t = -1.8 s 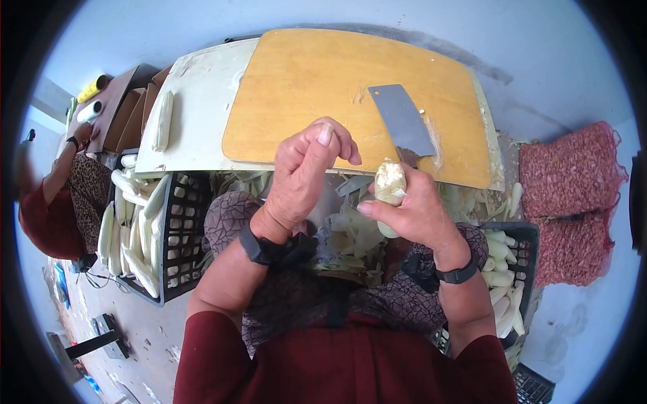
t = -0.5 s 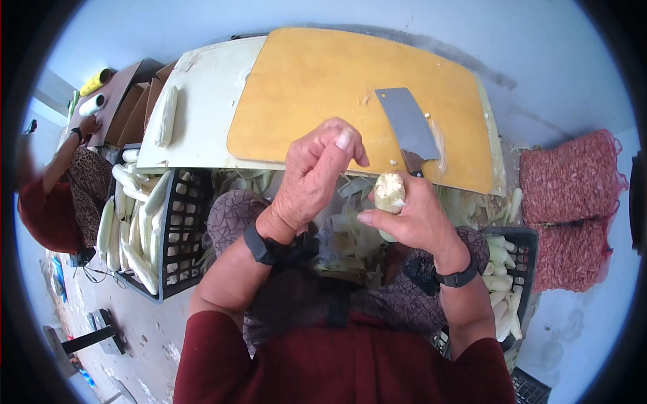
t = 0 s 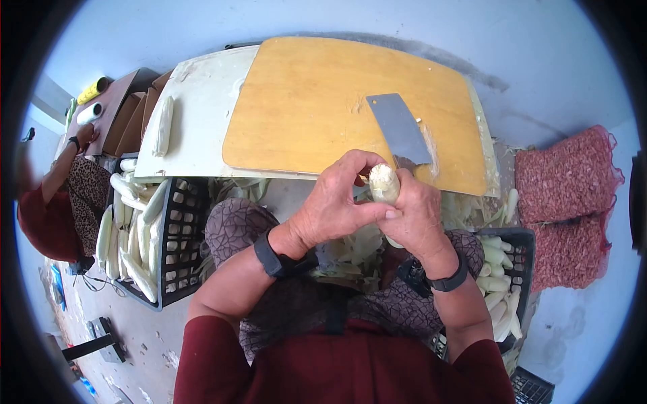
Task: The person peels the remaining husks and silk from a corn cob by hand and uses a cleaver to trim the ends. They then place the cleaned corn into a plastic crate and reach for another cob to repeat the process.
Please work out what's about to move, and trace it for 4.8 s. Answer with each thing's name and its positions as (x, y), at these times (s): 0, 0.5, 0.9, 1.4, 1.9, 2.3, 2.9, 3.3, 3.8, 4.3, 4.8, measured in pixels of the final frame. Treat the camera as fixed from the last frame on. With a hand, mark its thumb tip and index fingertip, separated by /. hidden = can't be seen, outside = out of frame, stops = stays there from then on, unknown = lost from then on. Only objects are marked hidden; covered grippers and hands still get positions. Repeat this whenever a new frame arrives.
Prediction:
slender pale corn cob: (386, 195) (376, 187) (382, 181) (382, 189) (384, 189) (378, 195) (381, 195) (371, 198) (381, 191) stops
left hand: (393, 214)/(381, 165) (375, 195)/(370, 165) (372, 189)/(364, 145) (341, 155)/(348, 160) (362, 181)/(366, 166) (353, 171)/(356, 173) (366, 190)/(370, 174) (350, 156)/(349, 166) (351, 161)/(355, 154) (338, 150)/(334, 172) (353, 174)/(346, 182)
right hand: (365, 204)/(390, 190) (356, 214)/(378, 185) (360, 209)/(382, 181) (359, 213)/(380, 183) (366, 208)/(386, 176) (365, 214)/(383, 182) (367, 213)/(384, 184) (361, 223)/(376, 194) (367, 215)/(386, 188) stops

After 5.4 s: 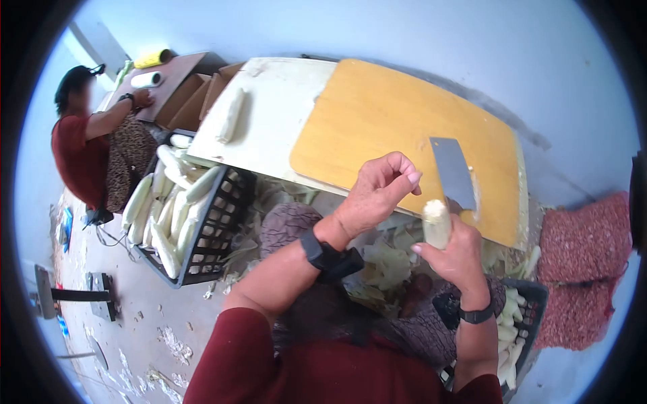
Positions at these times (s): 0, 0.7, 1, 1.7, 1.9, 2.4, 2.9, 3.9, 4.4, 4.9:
slender pale corn cob: (437, 226) (457, 198) (348, 81) (264, 108) (262, 107) (253, 105) (251, 107) (255, 110) stops
plump pale corn cob: hidden hidden hidden hidden hidden hidden hidden (498, 358) (521, 351) (511, 206)
left hand: (417, 180)/(417, 185) (449, 219)/(451, 185) (341, 112)/(336, 78) (257, 126)/(256, 106) (252, 126)/(249, 107) (244, 119)/(233, 107) (241, 123)/(230, 108) (405, 139)/(397, 131) (461, 177)/(452, 175) (495, 207)/(495, 190)
right hand: (416, 247)/(436, 226) (478, 189)/(457, 190) (516, 195)/(493, 203) (537, 290)/(528, 294) (530, 307)/(523, 310) (514, 334)/(511, 341) (492, 352)/(503, 359) (485, 359)/(500, 359) (533, 354)/(528, 356) (539, 239)/(530, 212)

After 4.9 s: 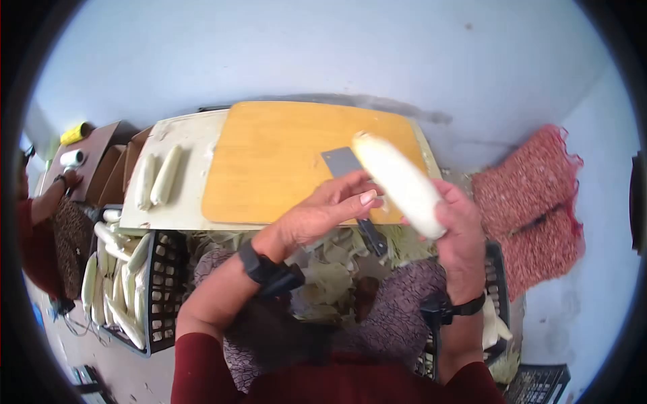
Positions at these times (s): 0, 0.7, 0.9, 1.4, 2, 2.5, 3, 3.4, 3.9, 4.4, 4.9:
plump pale corn cob: (400, 186) (330, 195) (322, 192) (322, 192) (312, 200) (316, 205) (316, 196) (316, 199) (330, 194) (336, 194) (336, 194)
left hand: (375, 193)/(381, 178) (340, 214)/(341, 179) (332, 209)/(332, 180) (326, 212)/(327, 183) (315, 202)/(316, 187) (313, 211)/(319, 175) (316, 196)/(314, 170) (312, 197)/(309, 172) (317, 197)/(315, 169) (301, 183)/(304, 180) (303, 181)/(306, 187)
right hand: (439, 204)/(426, 184) (342, 196)/(348, 171) (332, 221)/(334, 186) (312, 238)/(314, 207) (307, 239)/(326, 213) (314, 251)/(310, 220) (314, 234)/(334, 212) (315, 234)/(334, 208) (321, 230)/(337, 198) (331, 220)/(347, 196) (338, 218)/(354, 197)

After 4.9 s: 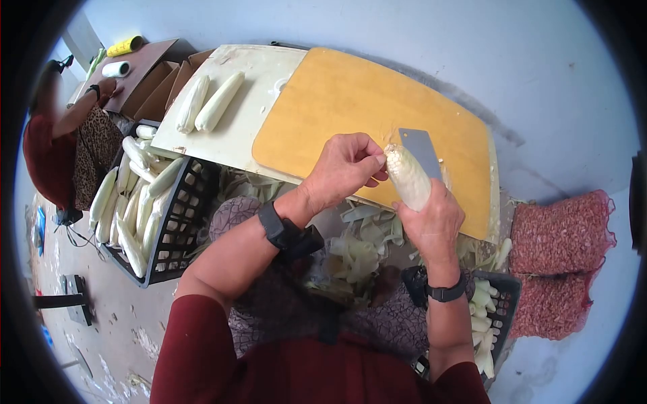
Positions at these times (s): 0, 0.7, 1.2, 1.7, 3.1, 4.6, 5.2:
plump pale corn cob: (408, 179) (409, 180) (409, 183) (410, 183) (411, 188) (417, 193) (413, 197)
left hand: (384, 155)/(383, 162) (382, 157)/(382, 165) (388, 148)/(386, 153) (388, 161)/(384, 162) (388, 157)/(388, 156) (387, 148)/(387, 158) (397, 157)/(387, 160)
right hand: (401, 205)/(426, 190) (394, 210)/(421, 197) (390, 213)/(414, 196) (391, 214)/(413, 198) (392, 218)/(402, 197) (406, 225)/(401, 201) (402, 228)/(398, 202)

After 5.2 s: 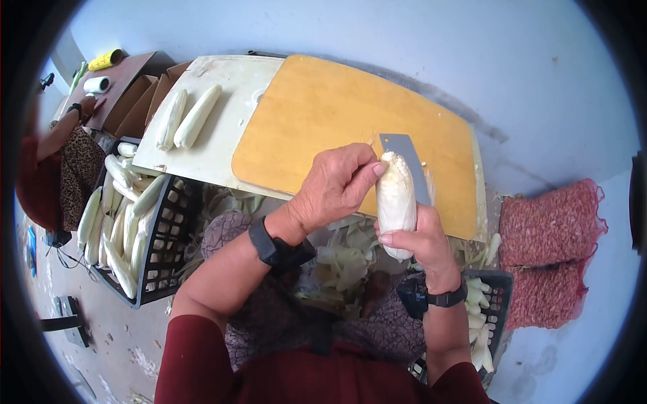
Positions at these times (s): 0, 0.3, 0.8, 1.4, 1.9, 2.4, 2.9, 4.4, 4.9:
plump pale corn cob: (396, 205) (394, 204) (400, 210) (419, 201) (395, 191) (393, 206) (391, 217) (391, 211) (393, 179)
left hand: (378, 167)/(367, 170) (373, 157)/(368, 163) (374, 142)/(365, 152) (381, 199)/(365, 206) (408, 201)/(410, 198) (395, 233)/(408, 202) (401, 233)/(406, 200) (402, 216)/(405, 196) (396, 176)/(404, 163)
right hand: (386, 237)/(382, 211) (388, 236)/(378, 218) (408, 235)/(382, 228) (416, 222)/(398, 210) (404, 204)/(400, 209) (433, 196)/(430, 185) (440, 196)/(435, 188) (436, 199)/(440, 197) (387, 221)/(386, 192)

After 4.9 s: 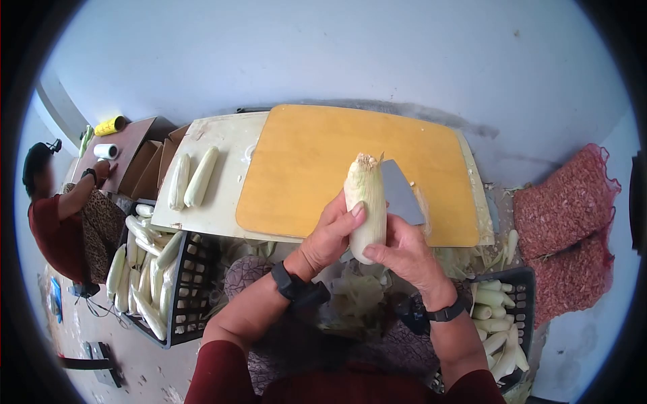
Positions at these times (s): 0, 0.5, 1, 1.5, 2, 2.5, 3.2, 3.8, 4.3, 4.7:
plump pale corn cob: (366, 208) (365, 212) (369, 209) (375, 211) (375, 213) (374, 213) (380, 211) (375, 216) (379, 210) (387, 216)
left hand: (361, 206)/(378, 190) (364, 215)/(374, 184) (358, 207)/(365, 173) (353, 201)/(346, 180) (353, 208)/(351, 203) (341, 191)/(341, 188) (341, 199)/(341, 195) (334, 204)/(334, 204) (332, 186)/(336, 191) (334, 184)/(342, 179)
right hand: (365, 247)/(366, 220) (358, 256)/(379, 232) (356, 253)/(368, 228) (362, 246)/(385, 222) (360, 250)/(378, 229) (362, 249)/(382, 226) (382, 238)/(401, 221) (380, 242)/(399, 225) (376, 244)/(395, 225) (375, 250)/(382, 226)

